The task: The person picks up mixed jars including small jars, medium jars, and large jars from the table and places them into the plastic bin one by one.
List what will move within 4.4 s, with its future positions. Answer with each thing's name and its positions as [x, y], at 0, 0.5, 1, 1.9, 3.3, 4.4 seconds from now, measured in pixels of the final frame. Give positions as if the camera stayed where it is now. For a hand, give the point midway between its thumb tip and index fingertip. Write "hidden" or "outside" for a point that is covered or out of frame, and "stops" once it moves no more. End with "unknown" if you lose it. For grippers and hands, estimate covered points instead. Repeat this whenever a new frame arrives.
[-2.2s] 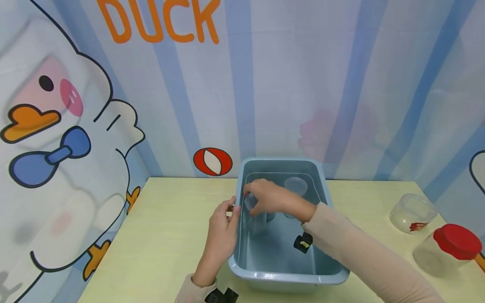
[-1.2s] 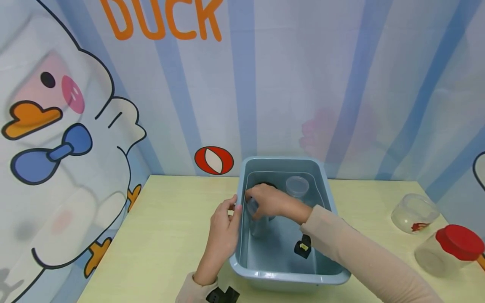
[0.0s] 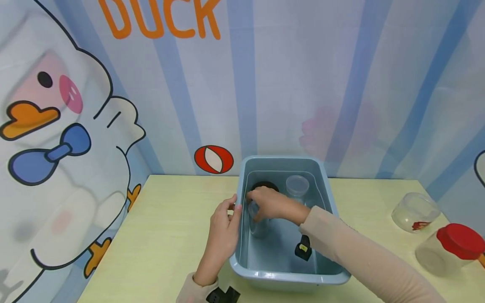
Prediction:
right hand: [248, 208] [249, 208] [248, 208] [249, 208] [249, 209] [260, 188]

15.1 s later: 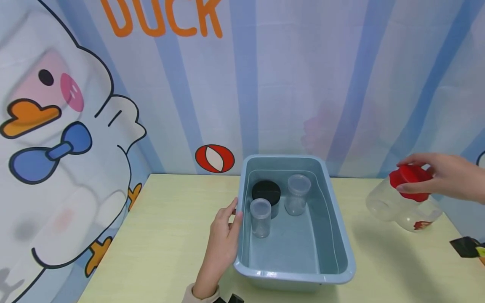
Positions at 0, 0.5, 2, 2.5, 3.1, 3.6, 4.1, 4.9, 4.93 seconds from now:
large clear jar with red lid: [399, 193] [394, 184] [359, 165] [339, 162] [318, 172] [313, 181] [309, 190] [304, 198] [304, 199]
right hand: [390, 176] [383, 168] [348, 150] [331, 148] [309, 158] [302, 168] [297, 179] [291, 186] [291, 187]

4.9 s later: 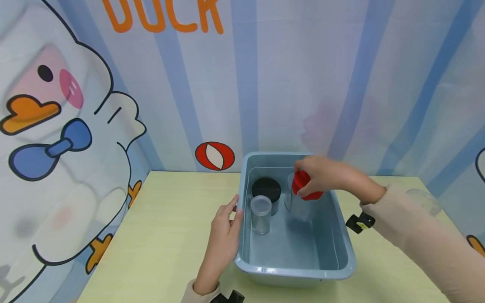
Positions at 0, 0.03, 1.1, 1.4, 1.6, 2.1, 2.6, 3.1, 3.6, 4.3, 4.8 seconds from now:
large clear jar with red lid: [305, 195] [304, 196] [302, 202] [301, 202] [300, 202] [297, 206] [292, 208] [288, 209] [287, 210] stops
right hand: [292, 183] [291, 183] [289, 191] [289, 191] [288, 192] [285, 194] [280, 196] [276, 198] [275, 200] [273, 200] [275, 196]

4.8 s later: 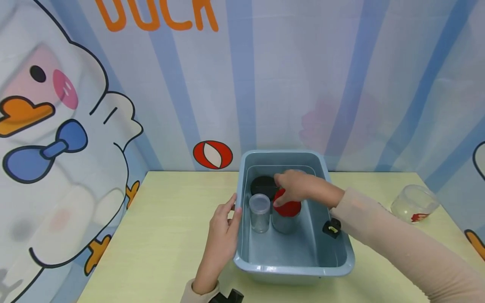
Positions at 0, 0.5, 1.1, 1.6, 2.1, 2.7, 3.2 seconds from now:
right hand: [273, 194] [275, 187] [283, 175] [295, 171] [309, 167] [327, 165] [343, 165]

